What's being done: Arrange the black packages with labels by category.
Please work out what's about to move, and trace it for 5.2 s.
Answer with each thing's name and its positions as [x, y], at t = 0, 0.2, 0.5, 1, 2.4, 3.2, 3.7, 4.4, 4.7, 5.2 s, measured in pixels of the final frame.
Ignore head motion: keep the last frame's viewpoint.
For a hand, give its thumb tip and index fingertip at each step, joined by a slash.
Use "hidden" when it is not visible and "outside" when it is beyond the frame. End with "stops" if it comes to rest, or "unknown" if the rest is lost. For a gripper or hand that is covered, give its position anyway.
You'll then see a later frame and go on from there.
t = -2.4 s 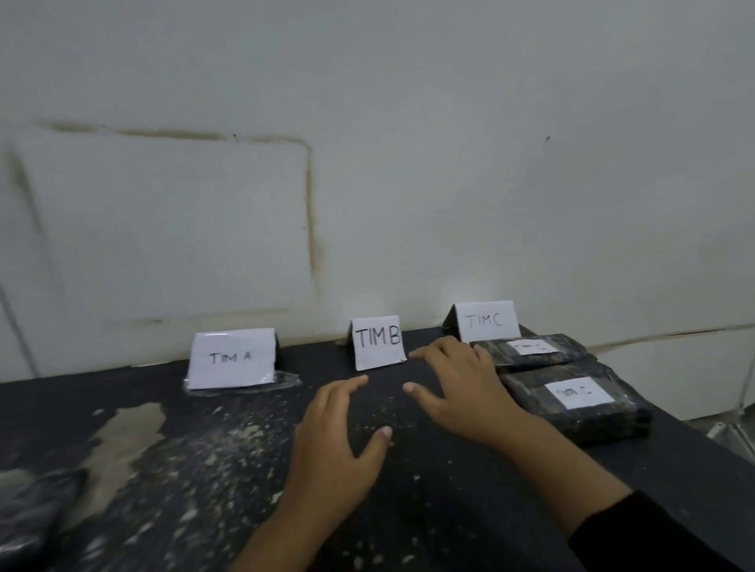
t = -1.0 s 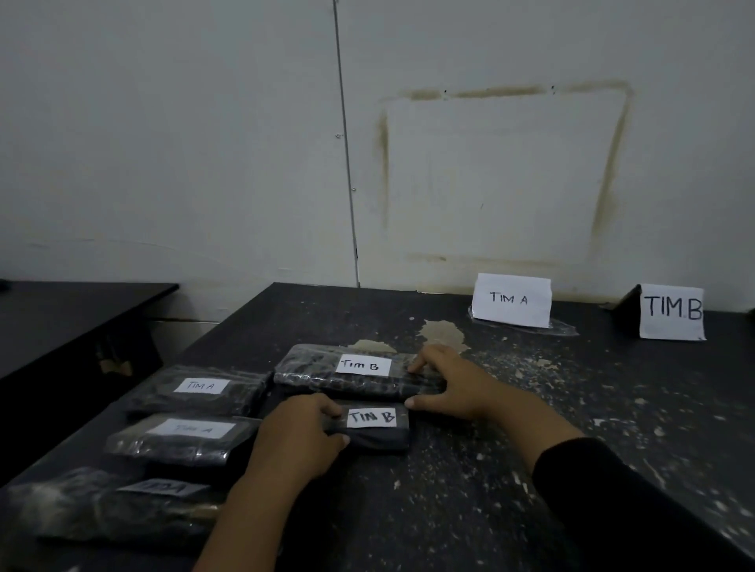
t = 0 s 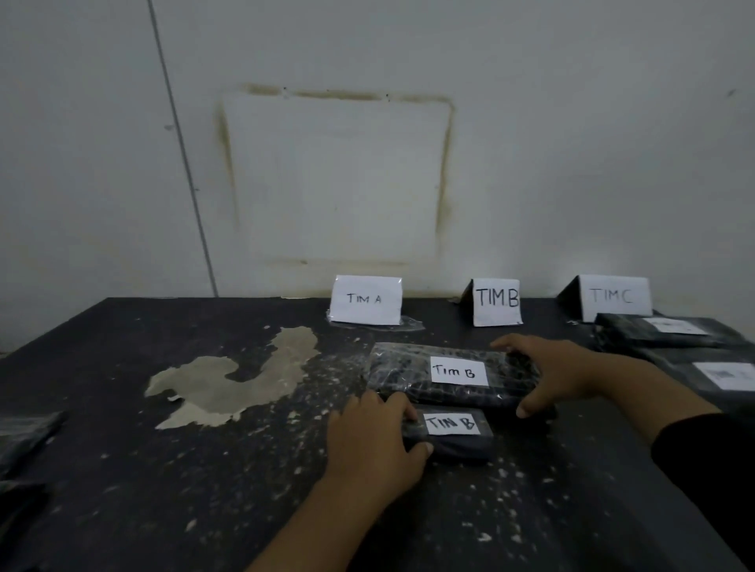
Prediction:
long black package labeled Tim B: [454, 375] [493, 370] [499, 364] [518, 355] [551, 347] stops
small black package labeled Tim B: [446, 433] [497, 421] [530, 405] [558, 387] hidden hidden hidden [560, 388] stops
long black package labeled Tim A: outside outside outside outside outside outside outside [336, 464] [377, 433] [405, 417]
short thick black package labeled Tim A: [17, 507] [17, 507] [17, 507] [17, 507] [17, 507] [37, 490] [214, 435] [381, 378] [401, 367] [398, 368]
left hand: [437, 436]/[418, 408] [486, 426]/[465, 400] [519, 409]/[495, 387] [548, 393]/[524, 373] outside outside outside [270, 485]/[202, 425] [322, 443]/[263, 385] [357, 427]/[299, 377]
right hand: [516, 414]/[488, 341] [558, 402]/[532, 348] [580, 384]/[551, 347] [598, 365]/[573, 335] [149, 459]/[137, 438] outside [159, 502]/[183, 407] [397, 416]/[391, 344] [429, 396]/[415, 338] [427, 365]/[414, 343]

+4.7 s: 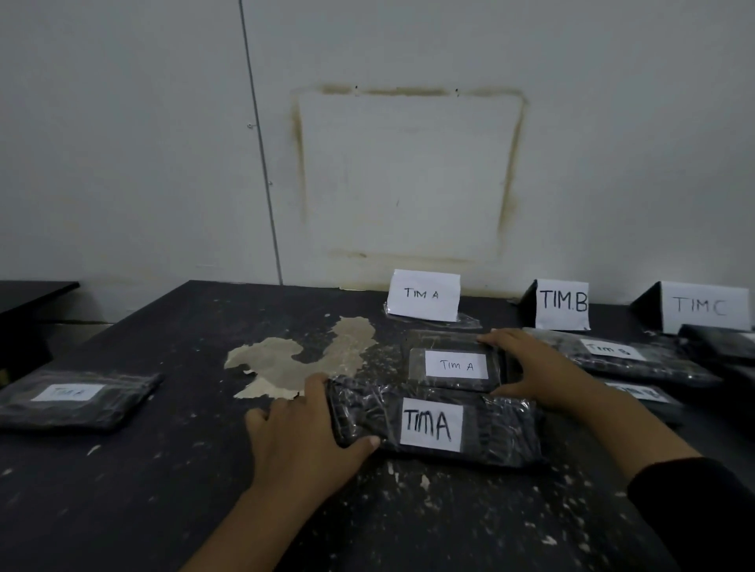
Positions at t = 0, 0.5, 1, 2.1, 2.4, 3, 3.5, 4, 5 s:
long black package labeled Tim A: [433, 425] [461, 412] stops
flat black package labeled Tim A: [68, 399] [68, 399] [68, 399] [68, 399] [68, 399] [68, 399] [117, 386] [263, 351] [412, 334]
left hand: [383, 427]/[329, 367] [415, 415]/[360, 363] [409, 407]/[358, 349] [396, 403]/[359, 348] [343, 355]/[307, 316] [13, 378]/outside [48, 403]/[29, 388] [214, 354]/[201, 356] [358, 316]/[358, 332]
right hand: [486, 394]/[474, 336] [486, 363]/[473, 340] [484, 357]/[472, 335] [479, 356]/[470, 327] [424, 328]/[420, 303] [128, 423]/[118, 374] [139, 407]/[149, 393] [285, 354]/[302, 351] [447, 314]/[446, 322]

